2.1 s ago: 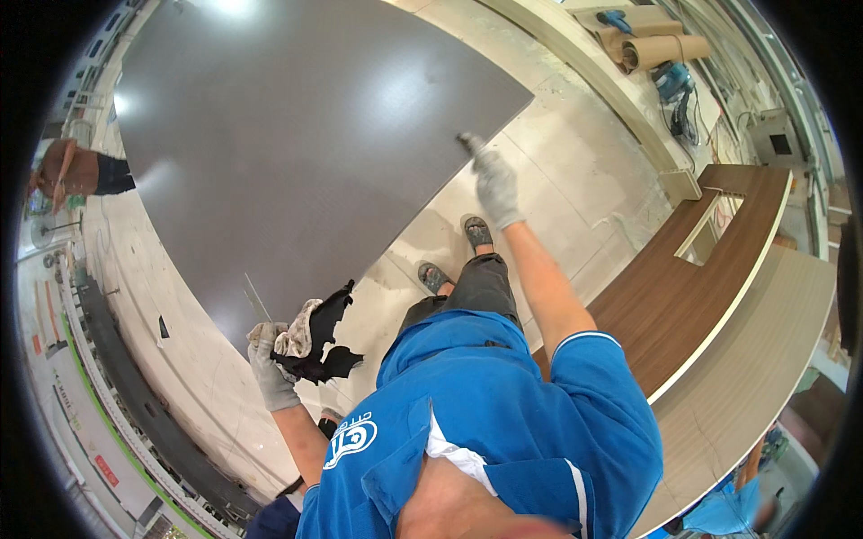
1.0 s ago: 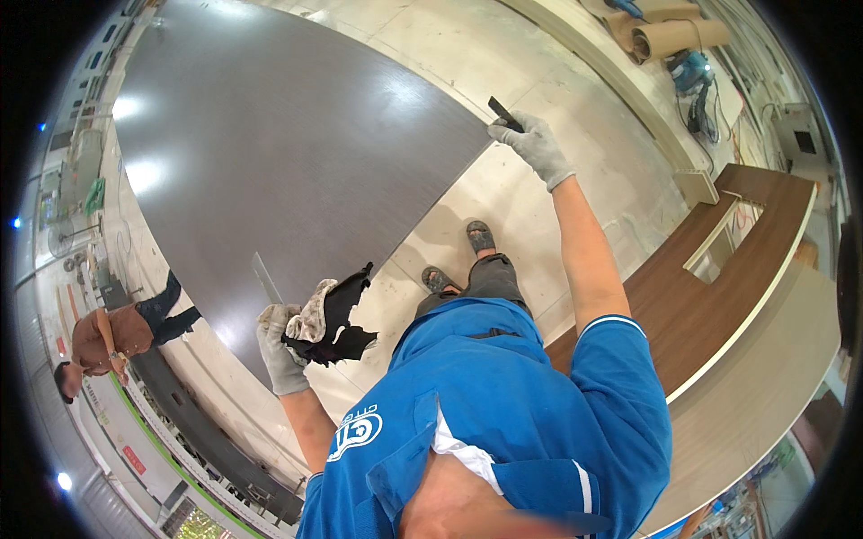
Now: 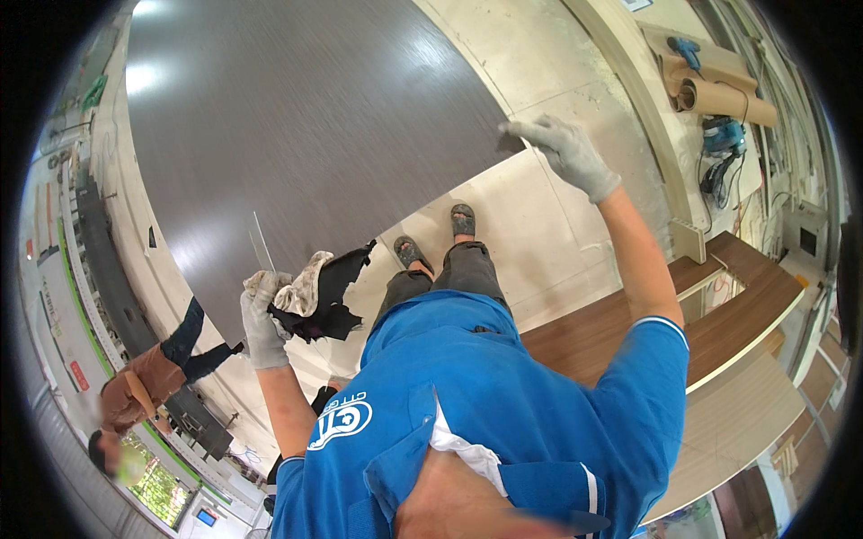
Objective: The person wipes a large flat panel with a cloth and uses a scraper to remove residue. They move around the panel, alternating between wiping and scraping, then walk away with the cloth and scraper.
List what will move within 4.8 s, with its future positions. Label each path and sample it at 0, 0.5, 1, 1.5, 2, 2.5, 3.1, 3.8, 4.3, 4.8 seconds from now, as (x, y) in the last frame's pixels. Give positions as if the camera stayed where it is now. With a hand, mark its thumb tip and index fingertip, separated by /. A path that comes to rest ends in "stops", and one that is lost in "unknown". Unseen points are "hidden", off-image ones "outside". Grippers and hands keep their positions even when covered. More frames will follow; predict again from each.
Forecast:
bunch of black and off-white rags: (317, 295) (317, 291) (321, 292) (315, 291) (315, 289) (314, 289) (313, 290) (309, 298) (300, 290) (368, 240)
long silver metal blade: (260, 244) (260, 239) (263, 233) (259, 231) (262, 230) (262, 234) (262, 235) (250, 252) (242, 269) (303, 199)
short dark scraper blade: (510, 136) (506, 172) (513, 158) (499, 179) (488, 167) (517, 150) (508, 178) (547, 140) (467, 168) hidden
left hand: (269, 275)/(284, 283) (268, 272)/(281, 279) (269, 268)/(278, 275) (262, 263)/(271, 269) (266, 265)/(273, 268) (267, 265)/(279, 274) (264, 266)/(281, 273) (260, 283)/(276, 287) (260, 280)/(276, 283) (326, 222)/(346, 220)
right hand: (544, 148)/(514, 137) (528, 175)/(504, 166) (511, 171)/(510, 168) (497, 180)/(496, 182) (508, 170)/(509, 160) (533, 161)/(520, 153) (513, 177)/(501, 160) (560, 155)/(562, 138) (469, 181)/(468, 169) (362, 283)/(377, 216)

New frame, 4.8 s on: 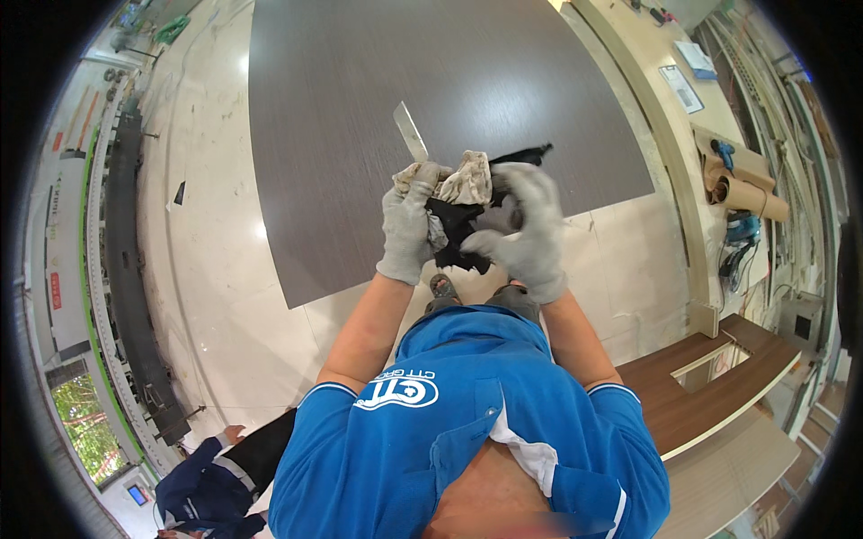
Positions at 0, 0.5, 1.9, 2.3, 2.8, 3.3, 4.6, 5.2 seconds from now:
bunch of black and off-white rags: (465, 202) (420, 219) (416, 75) (697, 195) (299, 195) (668, 176) (454, 119) (343, 261)
long silver metal blade: (410, 133) (353, 186) (265, 253) (251, 258) (258, 235) (279, 203) (220, 273) (203, 346)
left hand: (427, 166)/(445, 174) (364, 203)/(381, 195) (291, 265)/(300, 253) (270, 266)/(279, 255) (282, 246)/(291, 234) (298, 211)/(310, 203) (244, 278)/(251, 263) (219, 343)/(220, 330)
right hand: (455, 240)/(502, 165) (422, 220)/(422, 203) (427, 96)/(427, 86) (682, 198)/(691, 192) (294, 236)/(290, 225) (662, 185)/(671, 180) (484, 93)/(488, 84) (358, 246)/(352, 230)

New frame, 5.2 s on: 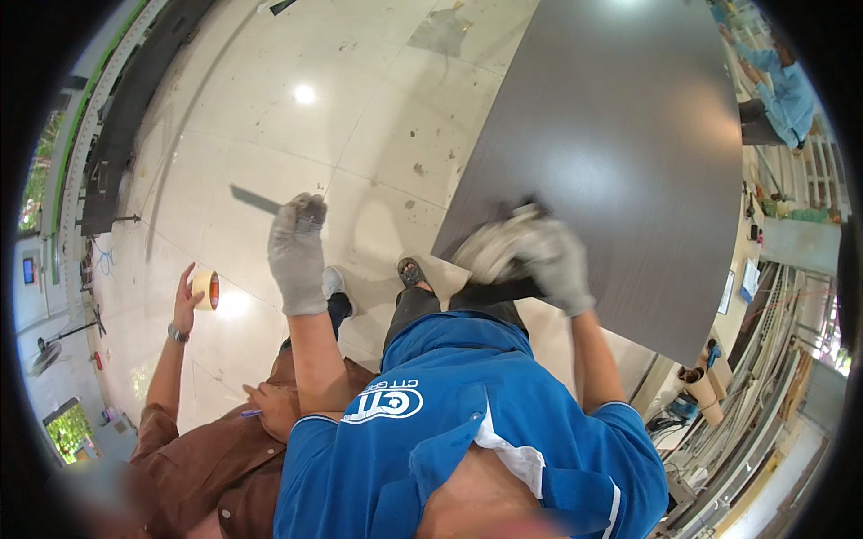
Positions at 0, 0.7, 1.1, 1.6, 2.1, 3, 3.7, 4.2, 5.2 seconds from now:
bunch of black and off-white rags: (499, 251) (571, 150) (552, 208) (593, 59) (625, 39) outside outside outside outside
long silver metal blade: (255, 201) (343, 109) (333, 57) outside outside outside outside outside outside
left hand: (283, 215)/(299, 200) (356, 133)/(369, 135) (338, 75)/(348, 81) outside outside outside outside outside outside
right hand: (529, 255)/(535, 237) (590, 154)/(610, 146) (556, 222)/(584, 218) (600, 71)/(615, 80) (619, 32)/(633, 44) outside unknown

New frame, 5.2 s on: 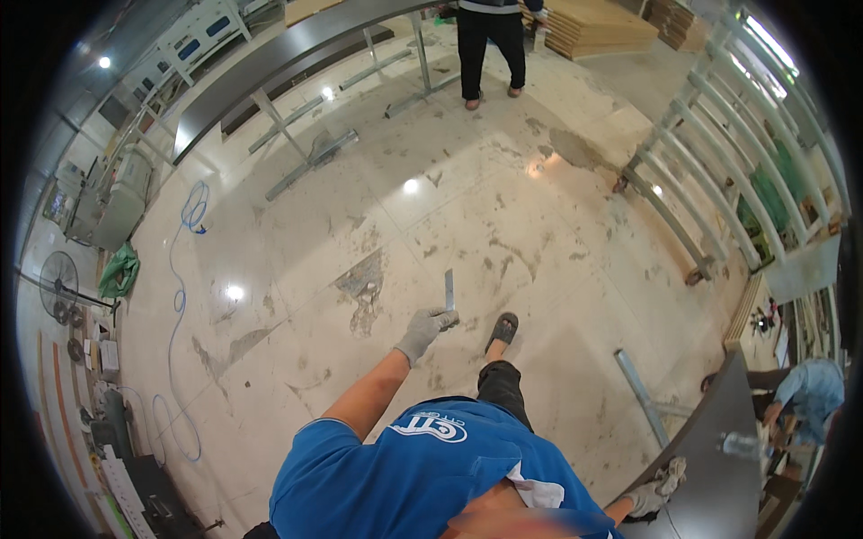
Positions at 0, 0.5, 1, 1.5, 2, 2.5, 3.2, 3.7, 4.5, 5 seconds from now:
bunch of black and off-white rags: (663, 482) (622, 252) (578, 194) (584, 143) (538, 31) (550, 16) (540, 0) outside stops
long silver metal blade: (449, 290) (412, 248) (446, 138) (469, 70) (531, 7) outside outside outside outside outside
left hand: (452, 313)/(454, 319) (417, 276)/(417, 283) (411, 148)/(411, 153) (462, 88)/(464, 92) (539, 25)/(543, 30) (549, 12)/(552, 16) outside/(542, 2) outside outside outside
right hand: (666, 477)/(668, 489) (626, 247)/(627, 241) (580, 186)/(581, 192) (583, 139)/(584, 134) (543, 27)/(539, 33) (569, 19)/(568, 26) outside (528, 0)/(528, 1) (498, 2)/(499, 3) outside

